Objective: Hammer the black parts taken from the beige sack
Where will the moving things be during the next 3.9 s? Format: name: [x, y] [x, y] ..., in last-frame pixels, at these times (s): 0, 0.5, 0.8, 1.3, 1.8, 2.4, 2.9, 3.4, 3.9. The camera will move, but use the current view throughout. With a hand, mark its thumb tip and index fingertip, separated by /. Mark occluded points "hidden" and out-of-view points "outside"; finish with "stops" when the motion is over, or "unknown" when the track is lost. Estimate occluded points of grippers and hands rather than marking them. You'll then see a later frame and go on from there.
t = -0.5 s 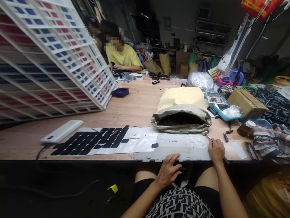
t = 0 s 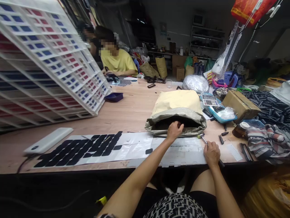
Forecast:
small yellow-faced hammer: [205, 142] [204, 142] [205, 142] [205, 142] [191, 143] [185, 145] [202, 143] stops
right hand: [207, 144]/[207, 143] [207, 145]/[206, 144] [206, 145]/[206, 143] [207, 145]/[206, 142] [195, 146]/[192, 141] [190, 148]/[187, 144] [205, 145]/[205, 142] stops

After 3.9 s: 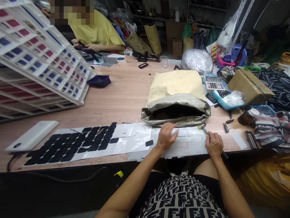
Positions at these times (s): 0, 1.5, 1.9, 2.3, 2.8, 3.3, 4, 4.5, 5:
small yellow-faced hammer: [206, 133] [193, 134] [190, 135] [206, 132] [210, 133] [210, 133] [209, 133] [210, 133] [194, 135]
black plastic part: hidden [185, 132] [182, 131] [185, 131] [187, 152] hidden hidden hidden hidden
left hand: [177, 131]/[178, 129] [184, 133]/[185, 131] [184, 133]/[184, 131] [184, 133]/[184, 131] [183, 151]/[185, 148] [180, 160]/[181, 155] [178, 112]/[175, 113] [184, 133]/[184, 131] [184, 133]/[185, 130]
right hand: [209, 136]/[209, 132] [197, 139]/[194, 135] [193, 139]/[191, 135] [208, 136]/[206, 133] [213, 137]/[213, 134] [212, 137]/[212, 134] [212, 138]/[212, 134] [212, 137]/[212, 133] [197, 139]/[194, 135]

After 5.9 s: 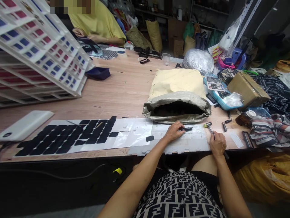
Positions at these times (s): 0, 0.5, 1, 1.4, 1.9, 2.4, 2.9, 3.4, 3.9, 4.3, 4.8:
small yellow-faced hammer: [211, 131] [211, 131] [210, 131] [210, 132] [210, 132] [210, 132] [194, 133] [194, 132] [209, 133] stops
left hand: [184, 131]/[184, 129] [177, 162]/[178, 159] [178, 120]/[177, 118] [176, 111]/[173, 111] [178, 116]/[176, 114] [183, 130]/[184, 128] [183, 129]/[185, 128] [183, 129]/[185, 128] [184, 132]/[184, 131] [174, 165]/[173, 165] [185, 134]/[186, 134]
right hand: [213, 135]/[213, 132] [213, 135]/[213, 132] [212, 135]/[212, 132] [212, 136]/[212, 133] [212, 136]/[212, 133] [212, 136]/[211, 132] [197, 137]/[194, 133] [198, 136]/[195, 132] [211, 136]/[211, 133] stops

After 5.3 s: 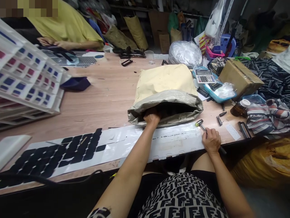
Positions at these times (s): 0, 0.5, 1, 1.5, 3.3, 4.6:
small yellow-faced hammer: [203, 129] [203, 128] [199, 127] [188, 131] [206, 127] [205, 127]
left hand: [162, 111]/[158, 112] [177, 130]/[178, 128] [177, 130]/[178, 127] [178, 129]/[178, 127] [173, 165]/[173, 161] [181, 115]/[179, 113]
right hand: [206, 132]/[206, 129] [206, 132]/[206, 129] [202, 132]/[200, 128] [191, 135]/[188, 131] [208, 131]/[208, 127] [208, 132]/[208, 128]

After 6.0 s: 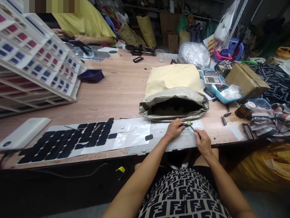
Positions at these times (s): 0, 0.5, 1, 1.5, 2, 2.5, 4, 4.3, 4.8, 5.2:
small yellow-faced hammer: [193, 130] [195, 128] [209, 127] [209, 127] [209, 127] [207, 127] [208, 125] stops
black plastic part: hidden hidden hidden hidden hidden [182, 116] [186, 125] [187, 130] hidden hidden
left hand: [184, 127]/[185, 124] [184, 127]/[185, 124] [185, 130]/[185, 128] [176, 162]/[177, 159] [185, 114]/[184, 111] [183, 117]/[183, 115] [184, 127]/[184, 125] [185, 133]/[185, 131] [176, 163]/[175, 163] [185, 111]/[185, 114]
right hand: [197, 133]/[194, 129] [199, 132]/[197, 129] [211, 131]/[211, 127] [211, 131]/[211, 128] [211, 131]/[211, 128] [210, 132]/[210, 129] [210, 129]/[209, 126] [212, 129]/[212, 126] stops

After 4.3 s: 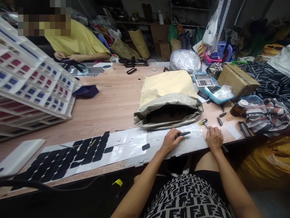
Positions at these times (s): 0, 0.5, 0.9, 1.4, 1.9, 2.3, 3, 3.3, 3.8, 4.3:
small yellow-faced hammer: [207, 127] [207, 128] [206, 127] [206, 127] [206, 127] [189, 133] [201, 127] [207, 127] stops
left hand: [182, 137]/[182, 135] [177, 169]/[176, 169] [180, 115]/[180, 119] [181, 116]/[178, 117] [181, 132]/[181, 129] [181, 131]/[181, 129] [181, 131]/[180, 129] [182, 132]/[181, 130] [180, 165]/[182, 162] [182, 157]/[183, 153]
right hand: [209, 130]/[209, 127] [209, 131]/[209, 128] [209, 131]/[209, 128] [209, 131]/[208, 128] [209, 131]/[208, 127] [193, 136]/[190, 132] [204, 131]/[202, 128] [209, 130]/[209, 127] stops

